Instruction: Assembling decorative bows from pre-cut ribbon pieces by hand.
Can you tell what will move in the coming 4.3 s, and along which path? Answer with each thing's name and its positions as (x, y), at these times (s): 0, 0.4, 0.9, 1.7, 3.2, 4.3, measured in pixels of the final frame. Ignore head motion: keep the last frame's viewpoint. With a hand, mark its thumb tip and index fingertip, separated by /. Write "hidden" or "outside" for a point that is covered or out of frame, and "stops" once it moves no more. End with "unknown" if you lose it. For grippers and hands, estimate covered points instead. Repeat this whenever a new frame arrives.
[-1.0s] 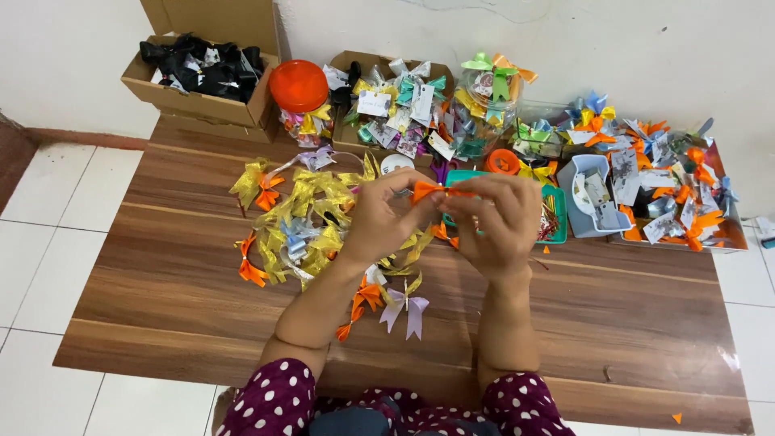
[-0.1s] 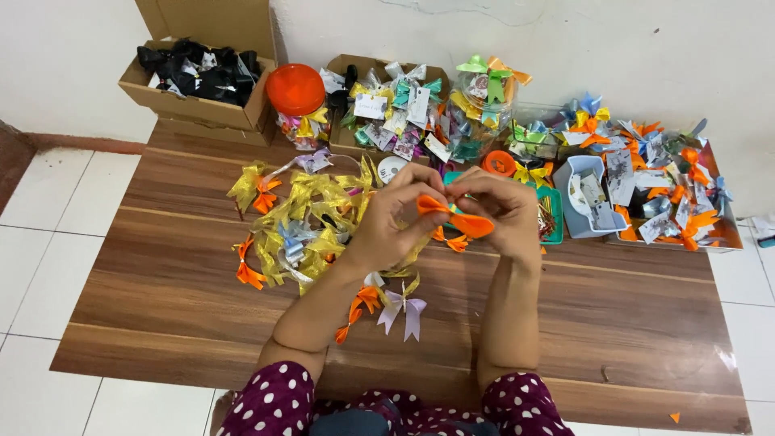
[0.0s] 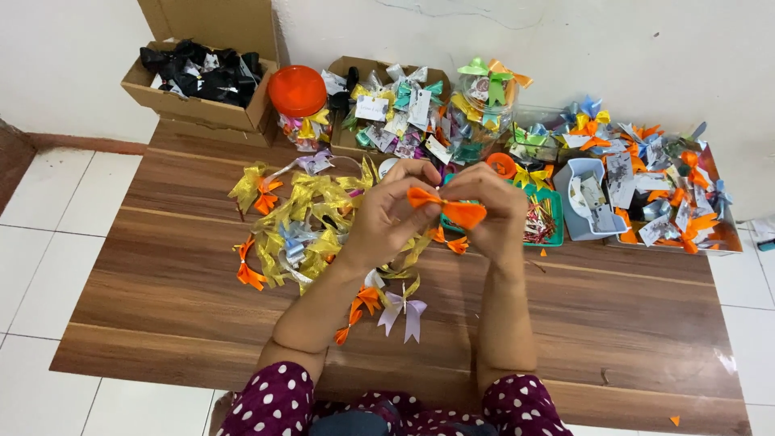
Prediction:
orange ribbon bow: (444, 205) (428, 184) (438, 181) (439, 180) (444, 193) (448, 195)
left hand: (442, 212)/(441, 207) (426, 189)/(428, 191) (435, 188)/(431, 186) (436, 182)/(430, 189) (447, 200)/(448, 195) (454, 205)/(447, 187)
right hand: (437, 196)/(440, 198) (414, 202)/(424, 202) (432, 205)/(480, 143) (431, 200)/(500, 133) (462, 191)/(448, 190) (463, 185)/(451, 191)

